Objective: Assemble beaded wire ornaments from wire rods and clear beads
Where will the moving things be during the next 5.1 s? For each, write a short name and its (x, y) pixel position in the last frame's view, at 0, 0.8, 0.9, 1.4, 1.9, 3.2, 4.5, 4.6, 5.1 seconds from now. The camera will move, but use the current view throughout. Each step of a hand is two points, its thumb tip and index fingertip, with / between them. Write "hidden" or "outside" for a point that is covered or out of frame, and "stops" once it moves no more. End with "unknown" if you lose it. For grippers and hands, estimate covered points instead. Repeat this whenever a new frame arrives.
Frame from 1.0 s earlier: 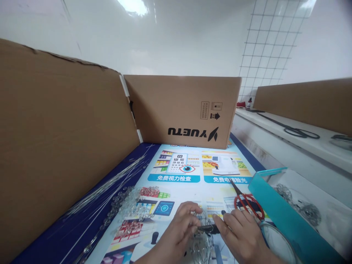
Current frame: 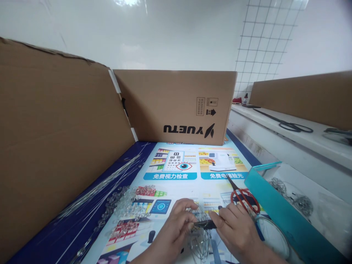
beaded wire ornament: (199, 235) (191, 219) (191, 220) (187, 222) (190, 203) (191, 203) (197, 209) stops
yellow-handled pliers: (210, 224) (221, 214) (223, 213) (229, 207) stops
left hand: (192, 222)/(198, 227) (182, 211)/(191, 210) (182, 211)/(191, 211) (182, 213)/(191, 215) (185, 217)/(180, 196) (181, 214)/(179, 204) (180, 215)/(178, 220) (178, 213)/(177, 218) (182, 209)/(181, 202)
right hand: (218, 221)/(210, 214) (216, 217)/(209, 205) (212, 220)/(202, 209) (193, 211)/(190, 212) (203, 202)/(198, 201) (210, 203)/(203, 185) (213, 197)/(204, 187) (211, 198)/(204, 189) (207, 195)/(201, 205)

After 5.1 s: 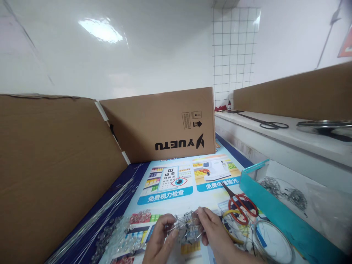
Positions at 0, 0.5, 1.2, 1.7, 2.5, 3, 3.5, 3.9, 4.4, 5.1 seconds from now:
beaded wire ornament: (189, 228) (188, 231) (184, 228) (184, 228) (183, 229) (183, 231) (186, 236) (185, 237) (180, 240) (180, 232)
left hand: (174, 229)/(174, 221) (179, 228)/(183, 231) (171, 222)/(169, 234) (173, 224)/(171, 236) (167, 221)/(167, 233) (166, 222)/(166, 236) (178, 237)/(181, 241) (174, 233)/(180, 239) (162, 230)/(167, 248) (164, 229)/(165, 242)
right hand: (199, 208)/(196, 220) (193, 215)/(195, 227) (192, 214)/(204, 224) (192, 215)/(202, 225) (193, 216)/(200, 229) (194, 215)/(200, 227) (193, 220)/(195, 235) (193, 222)/(196, 234) (195, 221)/(198, 236) (194, 222)/(198, 233)

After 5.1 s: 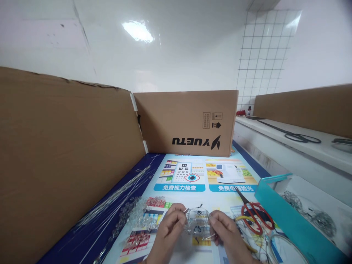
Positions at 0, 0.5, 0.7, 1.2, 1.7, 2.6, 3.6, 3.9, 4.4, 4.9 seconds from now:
left hand: (185, 217)/(184, 229) (187, 219)/(186, 230) (188, 221)/(187, 231) (190, 223)/(189, 233) (191, 225)/(190, 232) (191, 221)/(186, 231) (189, 213)/(185, 224) stops
right hand: (211, 218)/(213, 229) (210, 218)/(212, 228) (209, 219)/(212, 228) (208, 222)/(212, 228) (208, 222)/(212, 231) (212, 216)/(215, 231) (212, 219)/(207, 204) (215, 222)/(209, 210) (215, 223)/(207, 207) (216, 228)/(204, 211)

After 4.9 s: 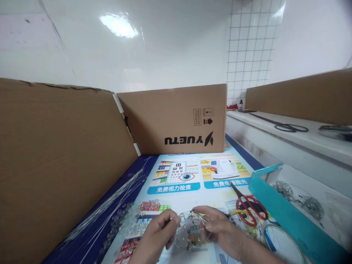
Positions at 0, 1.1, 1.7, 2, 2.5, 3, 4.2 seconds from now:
beaded wire ornament: (192, 230) (189, 220) (181, 194) (177, 179) (174, 183) (178, 181) (180, 180)
left hand: (181, 215)/(176, 228) (175, 209)/(175, 216) (167, 198)/(164, 190) (166, 184)/(162, 177) (165, 187)/(161, 182) (167, 187)/(168, 178) (168, 189)/(167, 185)
right hand: (208, 227)/(196, 211) (205, 211)/(202, 209) (196, 180)/(197, 184) (194, 161)/(195, 173) (188, 170)/(193, 179) (191, 171)/(194, 178) (194, 171)/(197, 177)

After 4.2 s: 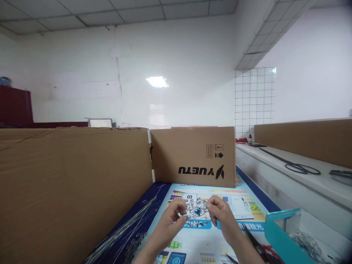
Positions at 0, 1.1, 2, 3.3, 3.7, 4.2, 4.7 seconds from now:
beaded wire ornament: (196, 210) (199, 212) (197, 214) (194, 218) (195, 217) (194, 217) (193, 220)
left hand: (187, 218)/(187, 214) (190, 218)/(191, 219) (184, 221)/(183, 223) (186, 217)/(183, 216) (188, 218)/(186, 217) (187, 219)/(183, 218) (183, 222)/(181, 220)
right hand: (208, 204)/(210, 210) (209, 207)/(213, 212) (208, 210)/(211, 214) (203, 209)/(207, 214) (201, 206)/(205, 213) (203, 208)/(208, 215) (206, 213)/(208, 218)

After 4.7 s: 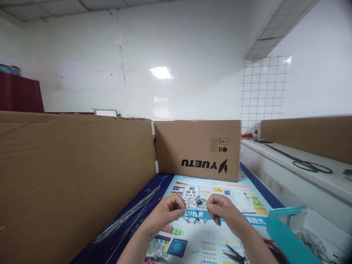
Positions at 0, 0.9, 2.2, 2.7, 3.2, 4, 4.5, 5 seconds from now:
beaded wire ornament: (195, 210) (196, 212) (197, 213) (195, 211) (194, 220) (195, 226) (195, 226) (192, 218)
left hand: (185, 212)/(183, 210) (186, 214)/(184, 213) (186, 215)/(184, 213) (187, 211)/(184, 208) (186, 214)/(184, 213) (189, 218)/(185, 219) (189, 219)/(186, 218) (185, 212)/(182, 211)
right hand: (209, 205)/(211, 210) (208, 210)/(210, 211) (208, 210)/(210, 212) (208, 204)/(211, 209) (205, 208)/(206, 214) (205, 214)/(205, 216) (206, 219)/(205, 214) (205, 217)/(204, 212)

